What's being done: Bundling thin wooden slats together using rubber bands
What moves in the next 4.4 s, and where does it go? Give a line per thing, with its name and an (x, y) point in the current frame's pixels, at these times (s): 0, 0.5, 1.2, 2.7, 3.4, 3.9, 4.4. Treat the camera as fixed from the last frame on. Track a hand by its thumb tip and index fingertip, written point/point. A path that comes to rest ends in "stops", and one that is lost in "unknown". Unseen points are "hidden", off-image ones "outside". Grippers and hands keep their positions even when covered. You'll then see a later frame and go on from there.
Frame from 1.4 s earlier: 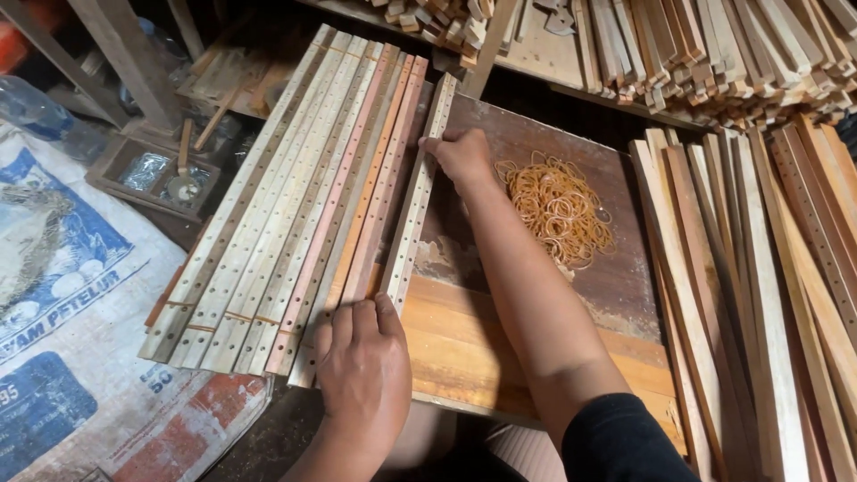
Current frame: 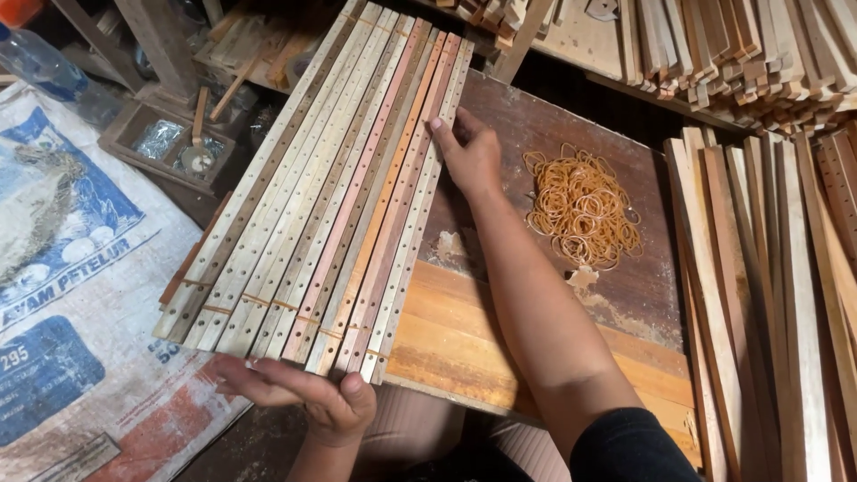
pale cream wooden slat: (801, 301) (801, 301) (801, 301) (780, 327) (762, 314) (668, 236) (638, 271)
greyish wooden slat: hidden hidden hidden hidden (758, 329) (758, 329) (735, 308)
left hand: (348, 382)/(260, 361) (337, 378)/(296, 326) (633, 296)/(631, 234) (701, 343)/(684, 316) (706, 348)/(683, 328) (670, 258)/(675, 270) (657, 242)/(653, 257)
right hand: (436, 124)/(464, 112) (429, 131)/(461, 114) (500, 197)/(497, 175) (791, 465)/(809, 451) (764, 430)/(784, 419) (656, 402)/(673, 374) (725, 401)/(758, 383)

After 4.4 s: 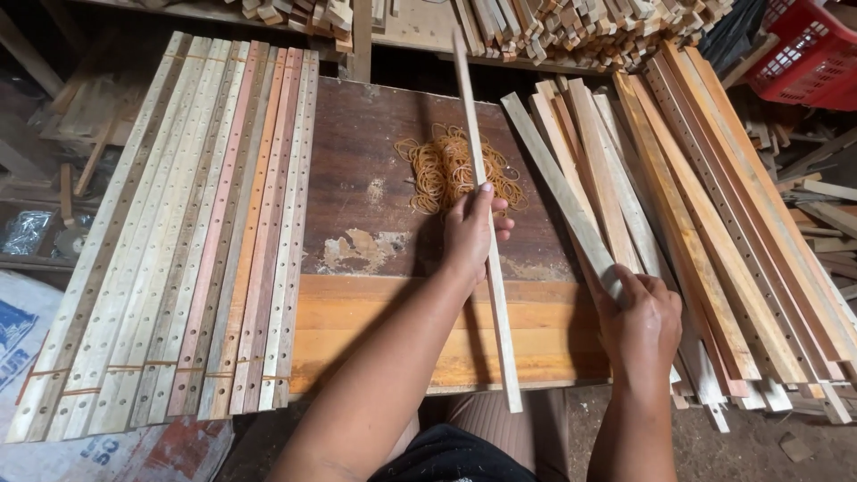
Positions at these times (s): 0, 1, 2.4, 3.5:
pale cream wooden slat: (485, 214) (487, 200) (499, 211) (457, 214)
greyish wooden slat: (574, 217) (500, 205) (507, 211) (467, 217)
left hand: (487, 183)/(496, 197) (485, 177)/(492, 182) (502, 180)/(483, 167) (454, 154)/(469, 163)
right hand: (597, 297)/(617, 272) (505, 296)/(516, 266) (551, 282)/(539, 308) (499, 327)/(491, 279)

